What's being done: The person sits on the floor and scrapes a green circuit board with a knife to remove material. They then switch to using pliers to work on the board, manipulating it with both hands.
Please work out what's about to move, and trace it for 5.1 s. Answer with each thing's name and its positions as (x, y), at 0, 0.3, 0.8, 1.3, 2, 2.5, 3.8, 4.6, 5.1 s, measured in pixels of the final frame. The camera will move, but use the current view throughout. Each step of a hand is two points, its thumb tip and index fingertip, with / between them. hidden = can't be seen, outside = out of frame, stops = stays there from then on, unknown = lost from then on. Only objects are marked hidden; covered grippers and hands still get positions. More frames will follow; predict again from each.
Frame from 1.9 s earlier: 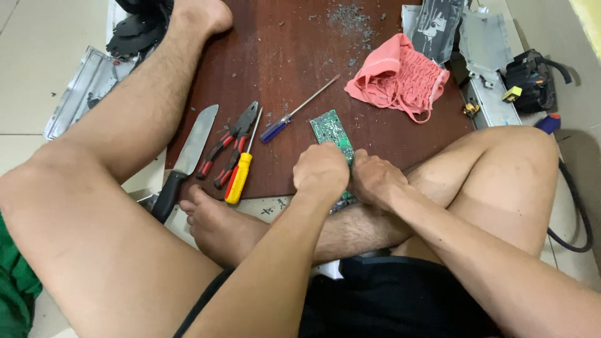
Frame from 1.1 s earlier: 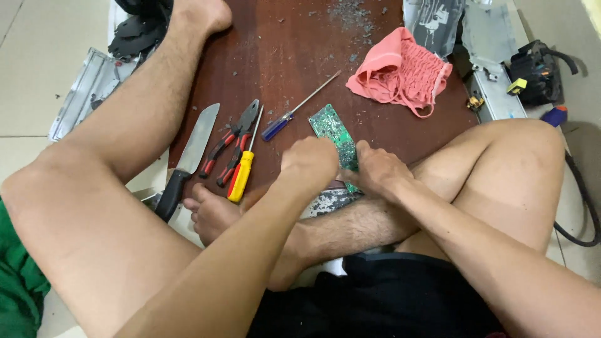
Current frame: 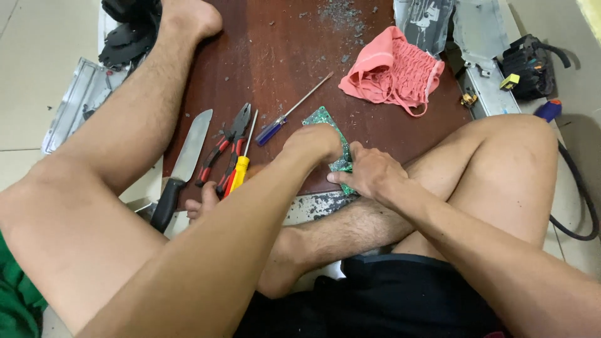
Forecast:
green circuit board: (342, 150) (339, 147) (339, 146) (338, 147) (340, 147) (340, 146) (336, 147) (324, 152) (339, 133)
small wooden-handled knife: hidden hidden hidden hidden hidden hidden (322, 157) (308, 160) (299, 161)
left hand: (332, 148)/(321, 149) (326, 154)/(318, 156) (332, 154)/(319, 156) (328, 154)/(316, 156) (333, 151)/(317, 156) (333, 151)/(319, 155) (331, 152)/(324, 158) (308, 163)/(295, 170) (303, 159)/(299, 165)
right hand: (329, 172)/(355, 163) (330, 172)/(357, 163) (334, 173)/(358, 164) (332, 173)/(357, 165) (333, 173)/(356, 165) (331, 174)/(357, 166) (338, 155)/(342, 147) (337, 165)/(342, 145) (349, 144)/(355, 147)

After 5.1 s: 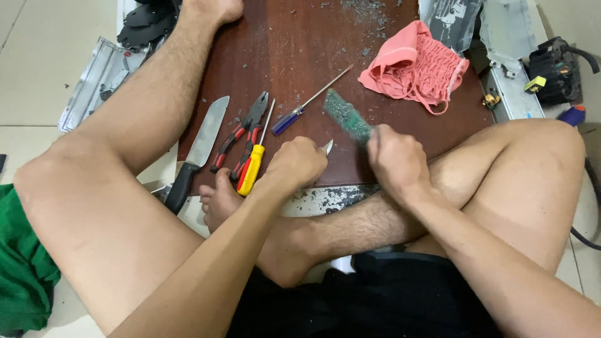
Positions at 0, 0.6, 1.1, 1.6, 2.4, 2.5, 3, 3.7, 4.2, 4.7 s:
green circuit board: (357, 127) (353, 137) (351, 137) (353, 136) (341, 134) (345, 131) (364, 125) (361, 140) stops
small wooden-handled knife: (325, 150) (287, 184) (290, 189) (350, 152) (270, 161) stops
blue-handled screwdriver: (310, 100) (310, 100) (310, 100) (310, 100) (310, 100) (310, 100) (310, 100) (314, 94) (311, 147) (332, 168)
left hand: (319, 151)/(314, 157) (342, 156)/(339, 158) (337, 157)/(333, 166) (341, 151)/(329, 159) (257, 137)/(246, 123) (274, 146)/(264, 137) (269, 161)/(260, 150) (274, 124)/(270, 118) (315, 155)/(305, 159) (316, 202)/(328, 177)
right hand: (367, 138)/(371, 142) (358, 166)/(375, 137) (360, 166)/(372, 136) (363, 168)/(370, 143) (365, 157)/(373, 131) (364, 159)/(377, 137) (370, 137)/(382, 114) (372, 141)/(376, 101) (356, 155)/(369, 120) (355, 154)/(371, 121)

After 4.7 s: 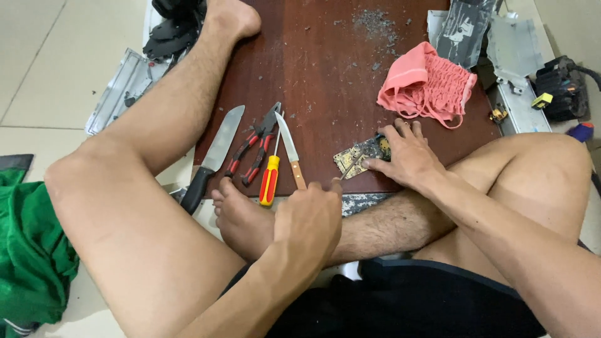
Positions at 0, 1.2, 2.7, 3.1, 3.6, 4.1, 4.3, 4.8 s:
green circuit board: (372, 152) (377, 148) (376, 141) (377, 140) (376, 141) (378, 138) (375, 144) (379, 152)
blue-handled screwdriver: (343, 177) (294, 138) hidden hidden (394, 176) (341, 156) (340, 154) (345, 156)
left hand: (327, 208)/(339, 184) (294, 163)/(289, 157) (356, 158)/(357, 164) (381, 183)/(377, 182) (352, 184)/(359, 159) (334, 169)/(342, 163) (328, 170)/(337, 167) (323, 172)/(328, 175)
right hand: (366, 163)/(382, 132) (383, 151)/(386, 140) (371, 160)/(392, 146) (377, 160)/(393, 144) (371, 158)/(391, 144) (378, 153)/(381, 118) (371, 152)/(378, 131) (368, 165)/(394, 131)

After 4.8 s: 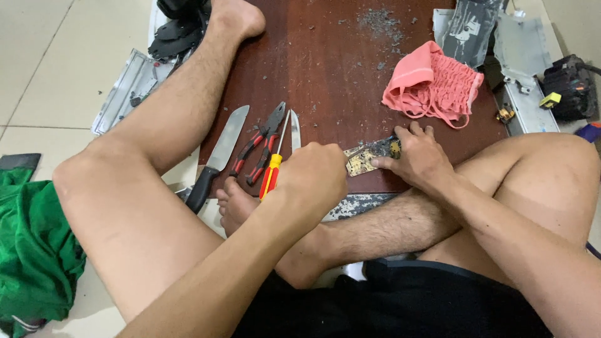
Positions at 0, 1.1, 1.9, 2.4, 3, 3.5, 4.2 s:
green circuit board: (383, 152) (376, 151) (385, 139) (386, 139) (390, 146) (377, 143) (378, 149)
blue-handled screwdriver: (348, 156) (357, 180) (339, 171) (328, 166) stops
red and black pliers: (263, 140) (263, 140) (263, 140) (263, 140) (255, 129) (332, 127) (340, 134)
left hand: (327, 172)/(332, 175) (358, 195)/(357, 183) (339, 173)/(347, 162) (299, 165)/(288, 156) (263, 142)/(243, 130) (320, 132)/(321, 111) (335, 135)/(328, 125)
right hand: (372, 165)/(398, 130) (376, 164)/(387, 136) (380, 149)/(399, 129) (379, 156)/(388, 126) (387, 165)/(403, 136) (377, 149)/(388, 141) (379, 150)/(386, 142)

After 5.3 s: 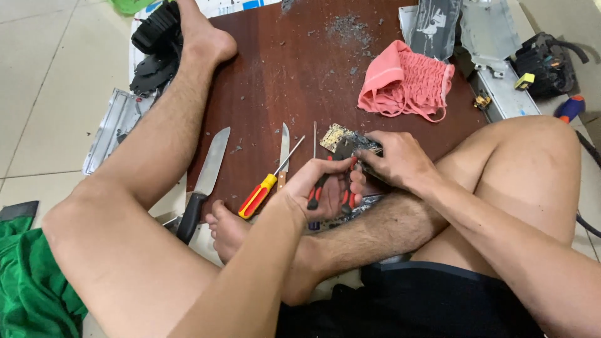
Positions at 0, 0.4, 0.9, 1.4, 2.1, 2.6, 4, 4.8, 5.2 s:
green circuit board: (361, 150) (348, 128) (369, 150) (363, 139) (358, 141) (367, 139) (364, 144) (364, 141) (362, 139)
blue-handled screwdriver: (315, 150) (315, 150) (315, 150) (315, 150) (315, 150) (315, 150) (316, 201) (343, 182) (338, 177)
red and black pliers: (338, 172) (356, 149) (340, 175) (326, 152) (317, 153) (321, 150) (228, 146) stops
left hand: (356, 161)/(360, 171) (371, 135)/(379, 141) (349, 192)/(342, 198) (334, 162)/(315, 159) (130, 105)/(134, 107) (336, 183)/(303, 159) (331, 214)/(321, 201) (347, 219)/(344, 183) (347, 215)/(345, 185)
right hand: (361, 152)/(364, 139) (371, 146)/(370, 139) (373, 141)/(367, 135) (363, 149)/(362, 145) (353, 138)/(358, 134) (369, 166)/(386, 138) (369, 157)/(366, 132) stops

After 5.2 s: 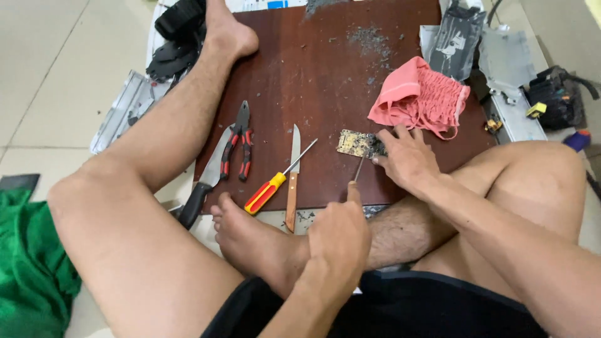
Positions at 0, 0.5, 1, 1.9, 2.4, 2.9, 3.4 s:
green circuit board: (374, 146) (378, 153) (369, 163) (369, 164) (371, 160) (367, 155) (373, 161)
blue-handled screwdriver: (356, 178) (360, 175) (340, 183) (339, 182) (344, 174) (350, 166) (355, 159)
left hand: (354, 218)/(353, 189) (355, 206)/(356, 184) (334, 207)/(339, 191) (330, 191)/(341, 192) (356, 193)/(355, 197) (338, 188)/(341, 196) (345, 192)/(353, 187)
right hand: (377, 160)/(381, 141) (378, 166)/(381, 146) (377, 175)/(372, 148) (353, 179)/(376, 142) (364, 178)/(375, 141) (354, 176)/(377, 141) (356, 182)/(374, 149)

